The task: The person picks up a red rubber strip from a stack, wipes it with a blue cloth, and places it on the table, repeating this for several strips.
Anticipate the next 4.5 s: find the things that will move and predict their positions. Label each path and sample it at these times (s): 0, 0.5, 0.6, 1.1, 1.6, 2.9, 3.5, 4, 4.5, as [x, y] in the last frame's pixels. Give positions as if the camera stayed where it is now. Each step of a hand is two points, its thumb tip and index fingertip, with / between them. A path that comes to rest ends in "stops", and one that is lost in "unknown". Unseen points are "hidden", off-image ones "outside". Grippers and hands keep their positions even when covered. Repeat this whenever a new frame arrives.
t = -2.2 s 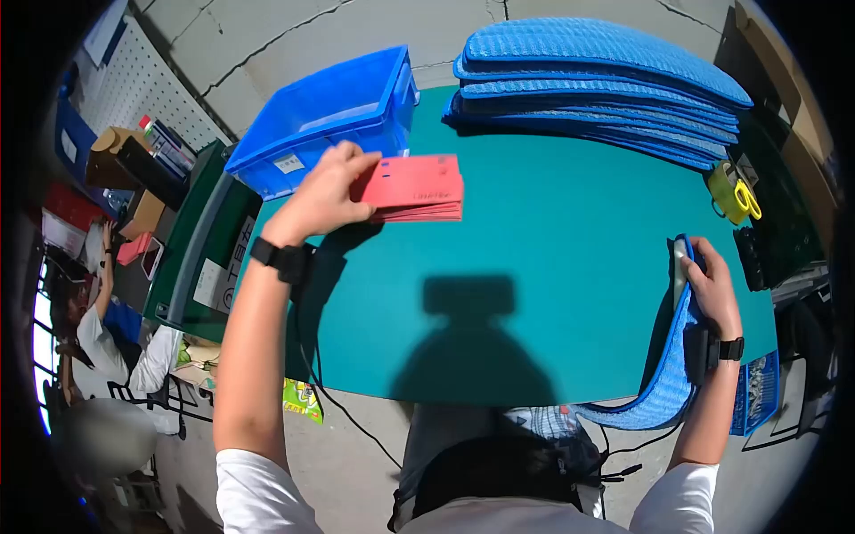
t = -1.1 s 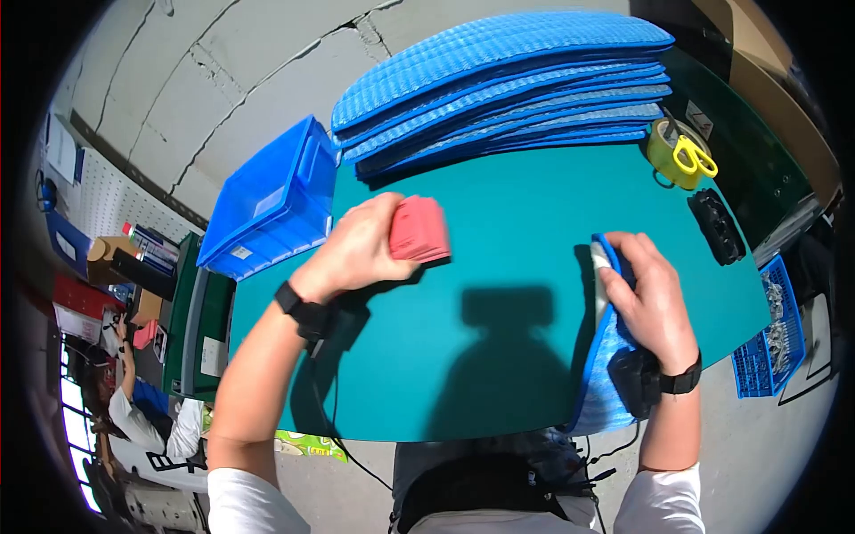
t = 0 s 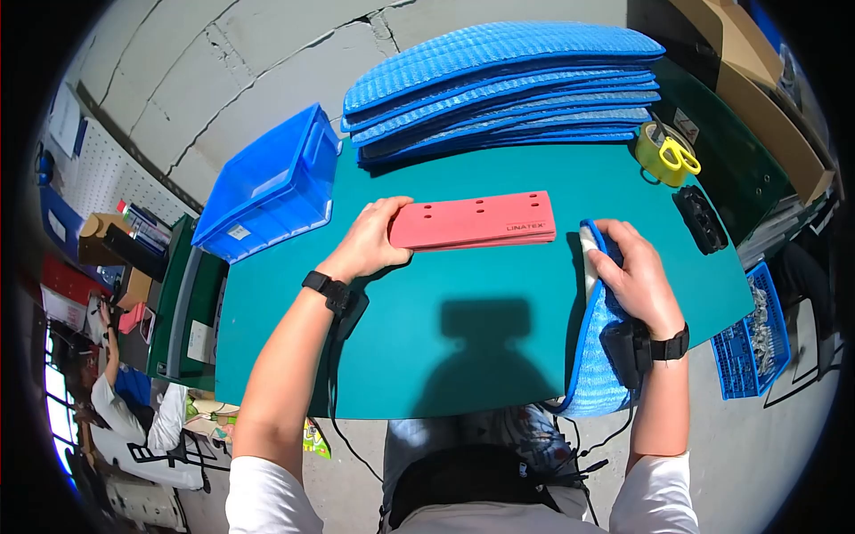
blue cloth pad: [596, 340] [595, 342] [594, 343] [598, 342] [601, 348] [480, 374] [428, 384] [460, 367] [512, 362]
stack of red rubber strips: [473, 222] [501, 217] stops
red rubber strip: hidden hidden hidden [485, 214] [447, 312] [432, 312] [436, 315] [428, 313] [423, 314]
left hand: [408, 250]/[408, 201] [438, 250]/[429, 200] [437, 258]/[426, 203] [429, 247]/[426, 208] [387, 352]/[395, 311] [387, 327]/[370, 307] [387, 330]/[372, 304] [388, 336]/[366, 316] [382, 333]/[361, 313]
right hand: [595, 254]/[597, 228] [591, 256]/[591, 232] [590, 257]/[590, 234] [584, 255]/[582, 239] [587, 252]/[584, 237] [448, 299]/[455, 284] [386, 318]/[387, 305] [425, 287]/[432, 273] [477, 277]/[489, 271]

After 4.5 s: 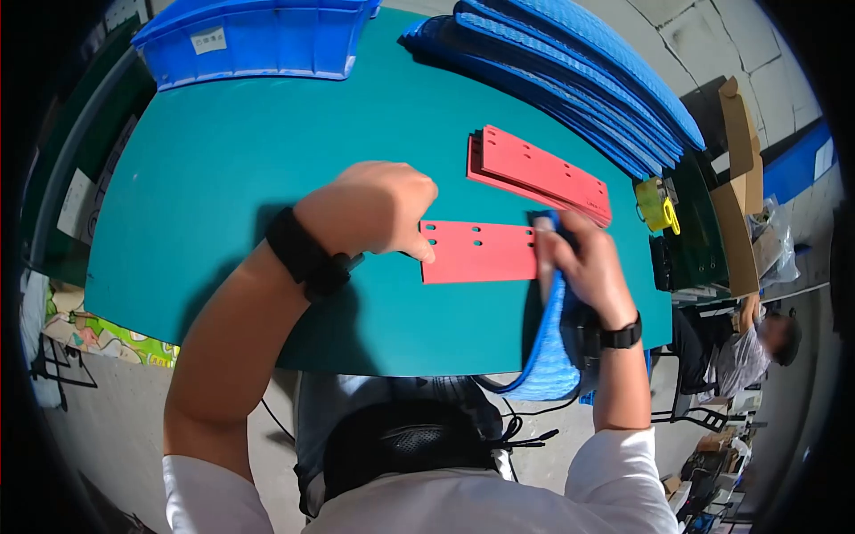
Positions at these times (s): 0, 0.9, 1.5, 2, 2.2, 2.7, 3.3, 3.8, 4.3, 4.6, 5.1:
blue cloth pad: [556, 327] [586, 336] [582, 332] [589, 338] [588, 340] [586, 343] [587, 342] [500, 347] [586, 335] [514, 348] [586, 330]
red rubber strip: [505, 252] [515, 253] [525, 251] [538, 251] [541, 250] [537, 276] [531, 274] [542, 260] [529, 265] [538, 264] [530, 263]
left hand: [424, 256]/[395, 220] [424, 259]/[407, 213] [424, 260]/[421, 204] [447, 268]/[454, 225] [453, 265]/[462, 225] [435, 289]/[460, 252] [437, 295]/[430, 237] [435, 279]/[425, 236] stops
right hand: [549, 233]/[553, 230] [596, 255]/[597, 244] [580, 239]/[580, 225] [600, 247]/[596, 237] [601, 248]/[597, 238] [601, 248]/[597, 238] [602, 247]/[598, 237] [460, 269]/[461, 244] [598, 240]/[604, 230] [486, 268]/[488, 253] [587, 237]/[586, 222]

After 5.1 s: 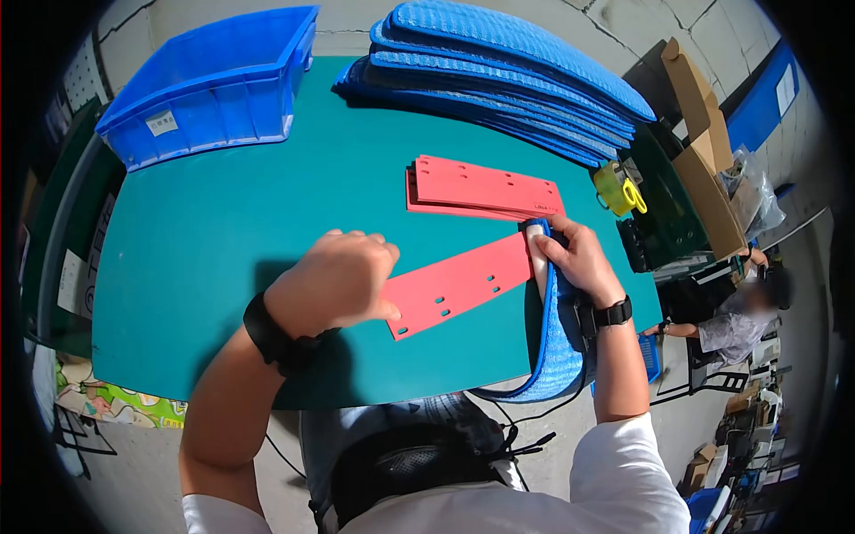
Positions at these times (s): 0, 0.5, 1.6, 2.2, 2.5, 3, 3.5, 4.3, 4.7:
blue cloth pad: [557, 331] [551, 326] [550, 329] [552, 326] [553, 324] [552, 324] [570, 319] [552, 327] [538, 325]
red rubber strip: [464, 282] [462, 283] [373, 290] [263, 186] [260, 185] stops
red rubber strip: hidden hidden hidden hidden hidden [504, 191] [495, 230] [462, 272] [456, 271]
left hand: [389, 316]/[375, 279] [390, 315]/[377, 278] [354, 323]/[383, 258] [255, 216]/[263, 161] [280, 212]/[280, 166] [430, 211]/[441, 171] [414, 262]/[418, 249] [372, 284]/[367, 248] [373, 281]/[358, 248]
right hand: [539, 241]/[537, 225] [530, 243]/[532, 233] [546, 243]/[541, 235] [545, 243]/[542, 235] [547, 244]/[544, 237] [546, 244]/[542, 234] [575, 238]/[572, 222] [543, 243]/[538, 232] [522, 239]/[519, 228]

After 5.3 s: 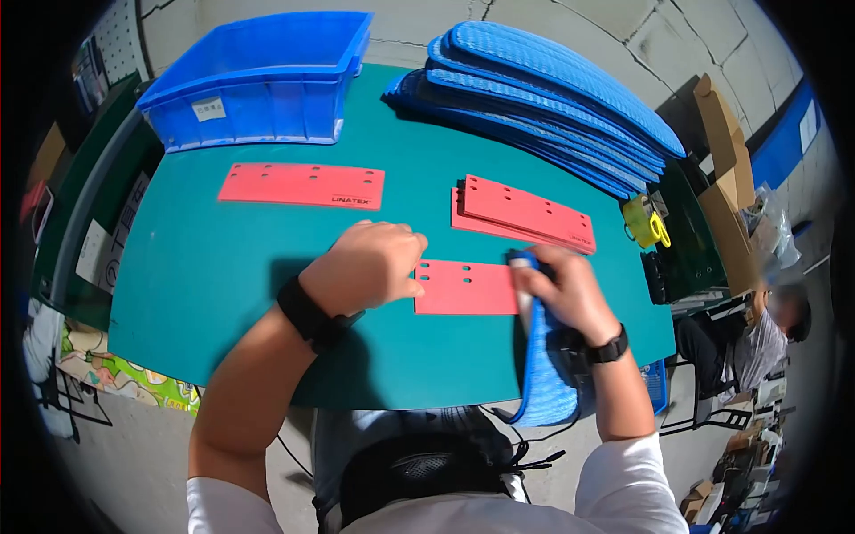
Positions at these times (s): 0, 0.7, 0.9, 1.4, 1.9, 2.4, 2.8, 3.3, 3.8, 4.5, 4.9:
blue cloth pad: [541, 354] [474, 362] [530, 356] [518, 365] [568, 367] [513, 352] [539, 351] [587, 362] stops
red rubber strip: [494, 288] [503, 290] [495, 290] [487, 290] [496, 288] [490, 290] [496, 288] [504, 287] [518, 297] [491, 307] [491, 316]
left hand: [416, 291]/[399, 266] [415, 293]/[391, 268] [411, 292]/[404, 260] [417, 298]/[420, 261] [414, 303]/[417, 261] [416, 305]/[415, 258] [419, 305]/[415, 258] [431, 308]/[436, 264] [442, 297]/[459, 280] [408, 322]/[421, 274] [404, 319]/[402, 275]
right hand: [520, 272]/[522, 262] [429, 273]/[436, 260] [506, 266]/[511, 261] [496, 289]/[502, 276] [560, 296]/[562, 282] [489, 269]/[497, 262] [522, 263]/[527, 264] [596, 271]/[592, 269] [596, 273]/[593, 271] [596, 272]/[591, 269] [589, 269]/[587, 261]

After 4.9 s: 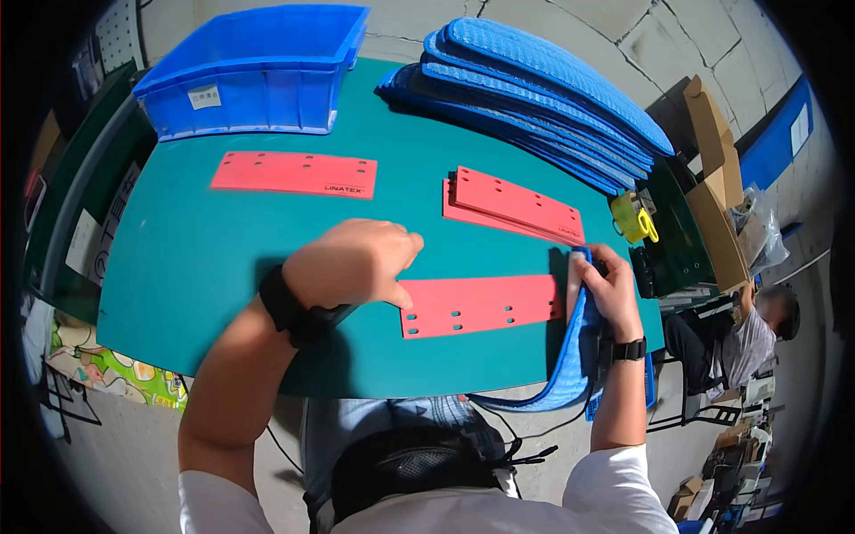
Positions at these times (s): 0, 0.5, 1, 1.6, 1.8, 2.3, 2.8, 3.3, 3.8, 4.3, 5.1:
blue cloth pad: [576, 347] [469, 364] [559, 351] [548, 353] [552, 353] [499, 374] [578, 355] stops
red rubber strip: [484, 303] [486, 303] [484, 304] [482, 302] [482, 302] [484, 300] [497, 298] [514, 297] [495, 275] [455, 265] [314, 173]
left hand: [397, 306]/[394, 263] [402, 306]/[399, 265] [399, 310]/[404, 273] [403, 311]/[408, 277] [403, 312]/[409, 278] [401, 311]/[416, 275] [434, 309]/[439, 273] [471, 291]/[472, 256] [448, 280]/[473, 260] [432, 291]/[465, 239] [290, 194]/[313, 153]
right hand: [579, 260]/[577, 253] [430, 289]/[432, 278] [561, 276]/[566, 265] [542, 285]/[545, 273] [552, 282]/[559, 271] [475, 314]/[477, 291] [585, 276]/[582, 274] stops

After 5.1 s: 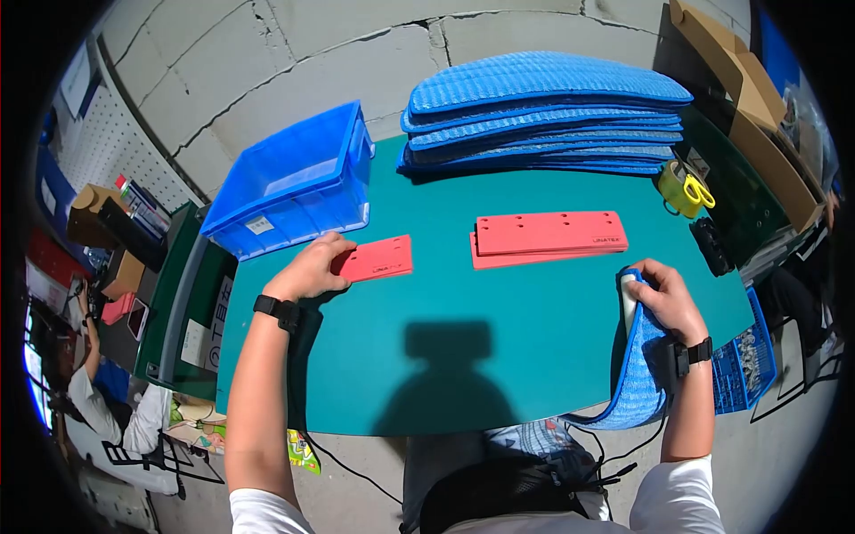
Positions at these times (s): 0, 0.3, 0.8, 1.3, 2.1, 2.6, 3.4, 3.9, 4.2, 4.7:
blue cloth pad: [639, 363] [638, 361] [640, 359] [636, 358] [636, 357] [636, 356] [638, 361] [642, 358] [530, 363] [562, 371]
red rubber strip: hidden hidden hidden hidden [555, 230] [552, 234] [541, 318] [531, 318] stops
left hand: [344, 285]/[354, 247] [344, 284]/[353, 248] [358, 288]/[358, 247] [360, 283]/[362, 246] [451, 274]/[448, 219] [505, 267]/[504, 222] [452, 337]/[467, 317] [442, 343]/[461, 329] [442, 341]/[459, 333] [433, 334]/[458, 329]
right hand: [630, 285]/[628, 279] [630, 284]/[629, 280] [631, 285]/[630, 279] [632, 284]/[629, 278] [631, 285]/[630, 280] [631, 285]/[631, 280] [630, 283]/[627, 279] [627, 280]/[628, 276] [498, 297]/[504, 286] [527, 296]/[539, 292]

